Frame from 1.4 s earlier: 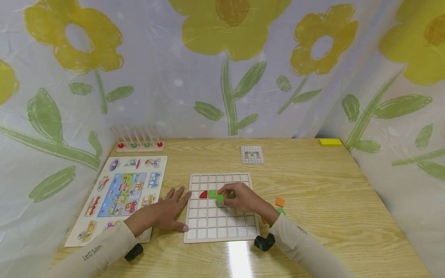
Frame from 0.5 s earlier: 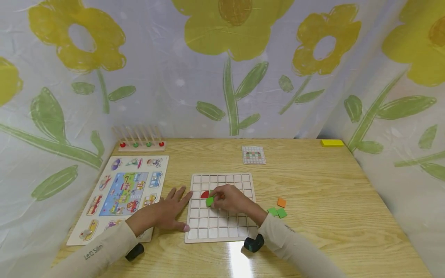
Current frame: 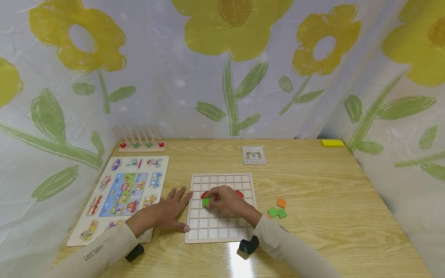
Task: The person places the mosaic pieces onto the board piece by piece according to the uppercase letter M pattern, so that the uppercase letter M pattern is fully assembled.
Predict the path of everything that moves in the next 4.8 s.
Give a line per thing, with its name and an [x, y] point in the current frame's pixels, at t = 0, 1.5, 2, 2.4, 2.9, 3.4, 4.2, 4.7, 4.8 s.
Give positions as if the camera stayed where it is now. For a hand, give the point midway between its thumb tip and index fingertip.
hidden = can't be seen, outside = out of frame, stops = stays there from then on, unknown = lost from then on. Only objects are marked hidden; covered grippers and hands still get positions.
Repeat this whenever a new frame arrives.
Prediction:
right hand: [200, 201] [202, 201] [199, 204] [205, 201] [225, 197] [244, 194] [272, 197] stops

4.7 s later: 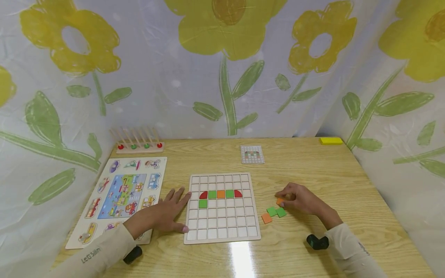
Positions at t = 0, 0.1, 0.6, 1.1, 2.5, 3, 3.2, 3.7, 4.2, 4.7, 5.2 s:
orange square tile: [280, 202] [280, 201] [281, 201] [281, 200] [267, 192] [258, 193] [254, 194] [247, 197] [240, 199] [232, 201] [224, 203]
right hand: [272, 199] [272, 199] [273, 200] [273, 199] [257, 192] [248, 194] [245, 195] [239, 197] [233, 198] [226, 201] [218, 204]

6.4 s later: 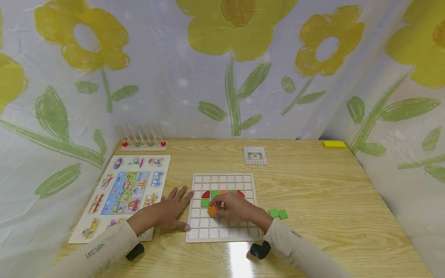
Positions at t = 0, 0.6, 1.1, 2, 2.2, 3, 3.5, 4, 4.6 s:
right hand: [207, 210] [202, 211] [200, 212] [201, 212] [201, 212] [205, 206] [220, 201] [238, 198] [255, 201]

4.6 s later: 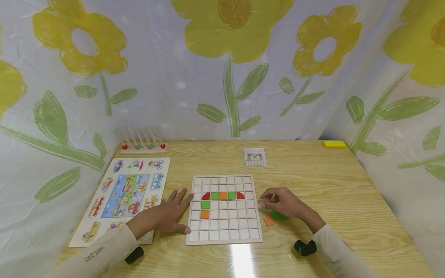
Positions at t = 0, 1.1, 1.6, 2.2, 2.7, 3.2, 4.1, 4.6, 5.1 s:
green square tile: [283, 217] [283, 214] [283, 214] [284, 213] [280, 209] [274, 206] [265, 205] [256, 202] [248, 202]
right hand: [255, 202] [276, 213] [276, 212] [276, 213] [273, 207] [266, 204] [257, 204] [248, 203] [241, 203]

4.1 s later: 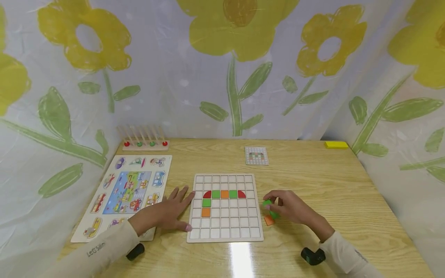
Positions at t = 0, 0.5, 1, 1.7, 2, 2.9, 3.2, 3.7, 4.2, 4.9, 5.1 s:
green square tile: [267, 204] [258, 201] [250, 201] [242, 201] [239, 201] [232, 202] [231, 203] [230, 203] [228, 203] stops
right hand: [258, 203] [249, 202] [242, 202] [235, 199] [233, 200] [227, 201] [225, 202] [224, 202] [224, 203] [221, 201] [220, 201]

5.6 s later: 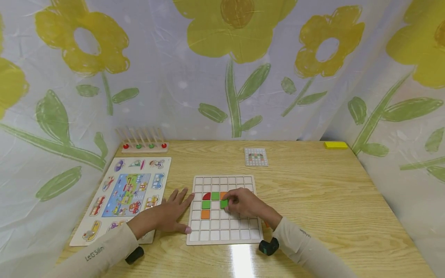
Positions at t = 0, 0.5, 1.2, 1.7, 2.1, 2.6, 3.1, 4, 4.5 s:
right hand: [218, 204] [219, 204] [220, 204] [229, 197] [243, 195] [258, 200] [265, 209] [266, 214] [266, 215]

